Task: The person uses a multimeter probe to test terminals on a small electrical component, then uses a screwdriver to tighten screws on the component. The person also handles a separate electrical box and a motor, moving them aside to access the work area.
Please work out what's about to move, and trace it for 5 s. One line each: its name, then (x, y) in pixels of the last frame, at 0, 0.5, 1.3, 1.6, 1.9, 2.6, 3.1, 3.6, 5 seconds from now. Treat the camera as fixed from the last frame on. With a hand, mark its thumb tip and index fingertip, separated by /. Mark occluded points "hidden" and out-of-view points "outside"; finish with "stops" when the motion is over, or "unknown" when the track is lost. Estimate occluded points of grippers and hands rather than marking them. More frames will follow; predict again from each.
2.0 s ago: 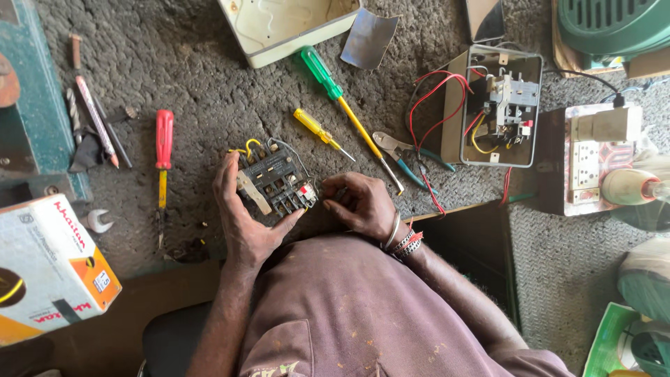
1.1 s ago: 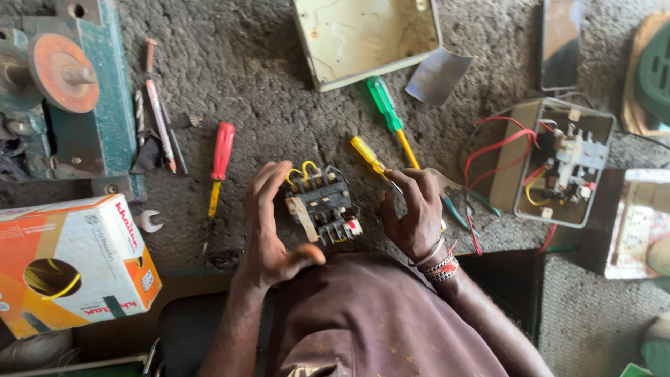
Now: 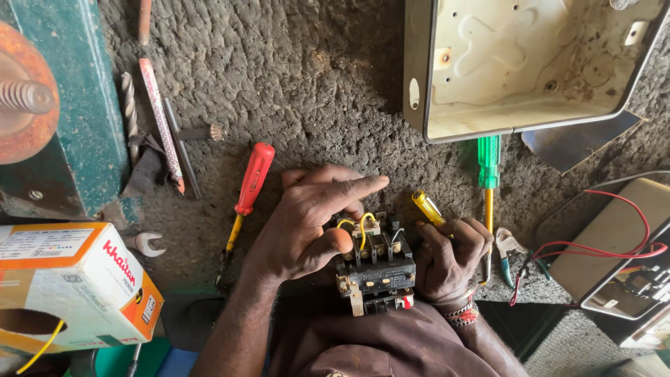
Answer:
left hand: (344, 250)/(380, 174) (331, 251)/(371, 207) (338, 338)/(349, 237) (383, 357)/(376, 286) (395, 343)/(374, 282) (404, 327)/(384, 281) (403, 326)/(385, 279) (403, 324)/(387, 280) (321, 279)/(292, 220)
right hand: (427, 238)/(422, 224) (427, 240)/(422, 224) (431, 243)/(427, 223) (432, 243)/(426, 224) (433, 244)/(428, 225) (434, 244)/(428, 226) (433, 245)/(427, 225) (433, 244)/(427, 226) (398, 325)/(388, 280)

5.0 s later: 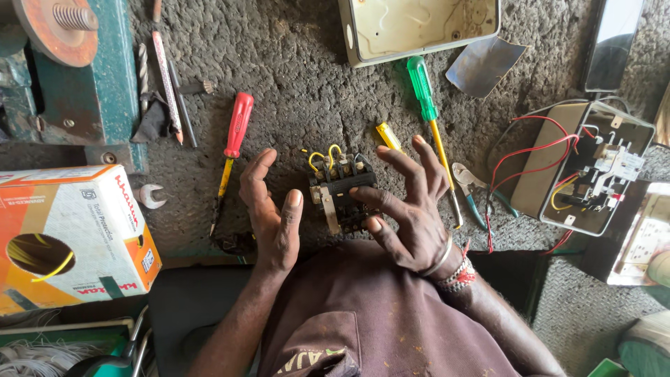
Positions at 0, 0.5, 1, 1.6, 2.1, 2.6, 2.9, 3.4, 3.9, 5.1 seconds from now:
black contactor with yellow wires: (344, 193) (344, 193) (344, 193) (344, 193) (344, 193) (344, 193) (344, 193) (344, 193) (344, 193) (345, 227)
left hand: (297, 194)/(271, 154) (306, 209)/(279, 166) (308, 213)/(283, 171) (309, 212)/(284, 171) (308, 213)/(285, 171) (306, 213)/(284, 171) (306, 214)/(284, 172) (309, 214)/(286, 172) (309, 208)/(286, 168) (373, 292)/(320, 191)
right hand: (367, 224)/(356, 195) (361, 229)/(350, 198) (355, 226)/(344, 197) (371, 220)/(359, 192) (366, 224)/(350, 197) (355, 229)/(344, 200) (364, 223)/(360, 192) (355, 233)/(348, 197) (372, 210)/(389, 155) (374, 284)/(401, 208)

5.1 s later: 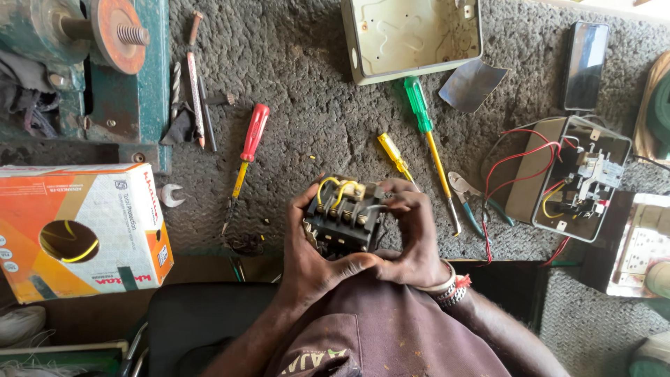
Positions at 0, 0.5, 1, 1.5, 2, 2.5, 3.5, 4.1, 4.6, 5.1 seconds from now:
black contactor with yellow wires: (342, 217) (365, 228) (351, 228) (315, 249) (311, 259) (319, 255) (341, 240) (351, 236) (349, 232) (361, 223)
left hand: (367, 268)/(321, 187) (383, 289)/(332, 197) (308, 255)/(324, 182) (247, 255)/(320, 194) (251, 278)/(325, 195) (269, 295)/(314, 192) (344, 289)/(348, 196) (359, 282)/(353, 193) (354, 276)/(351, 187) (374, 267)/(355, 180)
right hand: (369, 268)/(391, 201) (372, 286)/(454, 247) (371, 311)/(433, 253) (383, 259)/(397, 210) (368, 277)/(370, 235) (368, 274)/(365, 229) (367, 272)/(360, 209) (362, 267)/(358, 207) (368, 263)/(364, 195) (398, 259)/(374, 188)

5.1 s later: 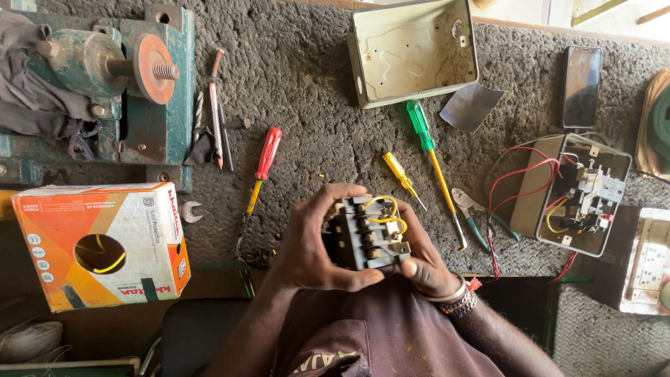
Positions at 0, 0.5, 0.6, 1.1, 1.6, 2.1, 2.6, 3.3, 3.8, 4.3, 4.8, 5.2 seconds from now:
black contactor with yellow wires: (366, 232) (372, 225) (367, 221) (352, 215) (346, 188) (341, 188) (352, 189) (360, 184) (359, 186) (350, 177) (346, 176) (355, 174)
long green-handled screwdriver: (438, 171) (438, 171) (438, 171) (438, 171) (438, 171) (438, 171) (429, 145) (452, 262) (433, 285) (416, 271) (421, 267) (428, 265)
left hand: (379, 273)/(360, 191) (390, 261)/(353, 187) (380, 257)/(348, 185) (359, 187)/(342, 164) (356, 223)/(332, 147) (349, 212)/(327, 154) (361, 227)/(369, 165) (378, 200)/(384, 182) (373, 198)/(377, 185) (368, 194)/(372, 181) (365, 191)/(371, 174) (367, 190)/(376, 173)
right hand: (402, 267)/(379, 201) (414, 256)/(378, 191) (403, 256)/(381, 190) (386, 213)/(378, 198) (375, 186)/(370, 181) (393, 185)/(387, 177) (410, 128)/(434, 116) (485, 318)/(483, 296) (450, 322)/(452, 300) (437, 315)/(439, 293) (465, 307)/(439, 287) (452, 307)/(450, 287)

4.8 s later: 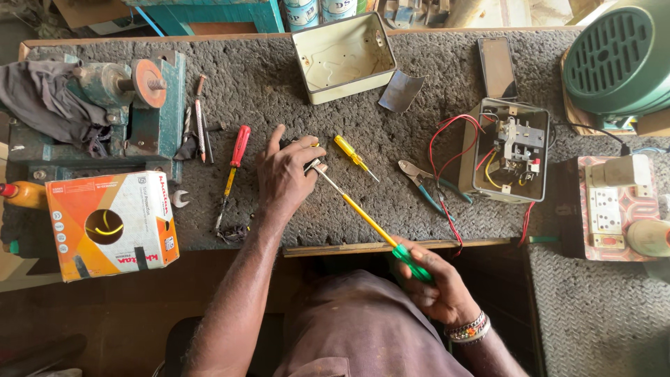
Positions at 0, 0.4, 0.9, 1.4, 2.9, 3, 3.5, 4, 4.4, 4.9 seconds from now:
long green-handled screwdriver: (373, 224) (377, 220) (373, 219) (375, 216) (374, 227) (374, 223) (375, 222) (374, 214) (378, 222) (269, 231)
left hand: (320, 170)/(321, 153) (320, 167)/(323, 150) (317, 167)/(323, 148) (319, 167)/(323, 145) (346, 190)/(350, 181) (345, 191)/(348, 178) (349, 193)/(351, 176) (353, 194)/(355, 178) (355, 197)/(361, 186) (255, 192)/(263, 180)
right hand: (417, 253)/(395, 242) (409, 259)/(398, 233) (404, 255)/(398, 243) (403, 253)/(406, 239) (380, 244)/(376, 230) (376, 238)/(373, 224) (376, 229)/(373, 218) (372, 225)/(374, 213) (371, 227)/(378, 224) (324, 155)/(325, 169)

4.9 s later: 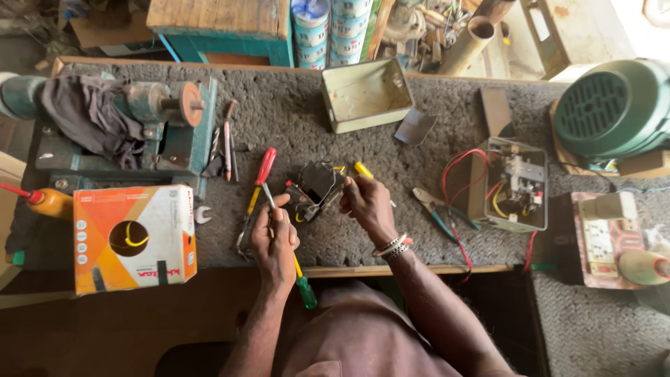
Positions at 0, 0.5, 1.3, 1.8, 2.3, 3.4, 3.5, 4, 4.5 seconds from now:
long green-handled screwdriver: (290, 249) (280, 247) (276, 246) (278, 243) (278, 243) (278, 244) (279, 244) (272, 239) (368, 268)
left hand: (283, 210)/(290, 199) (288, 207)/(290, 185) (291, 210)/(298, 190) (291, 208)/(297, 187) (291, 207)/(297, 188) (292, 208)/(298, 190) (292, 208)/(298, 189) (281, 205)/(282, 180) (337, 226)/(338, 205)
right hand: (346, 179)/(344, 193) (350, 189)/(343, 198) (349, 188)/(343, 198) (351, 187)/(345, 194) (354, 183)/(346, 192) (349, 183)/(345, 192) (347, 186)/(347, 188) (360, 194)/(365, 192) (386, 294)/(378, 293)

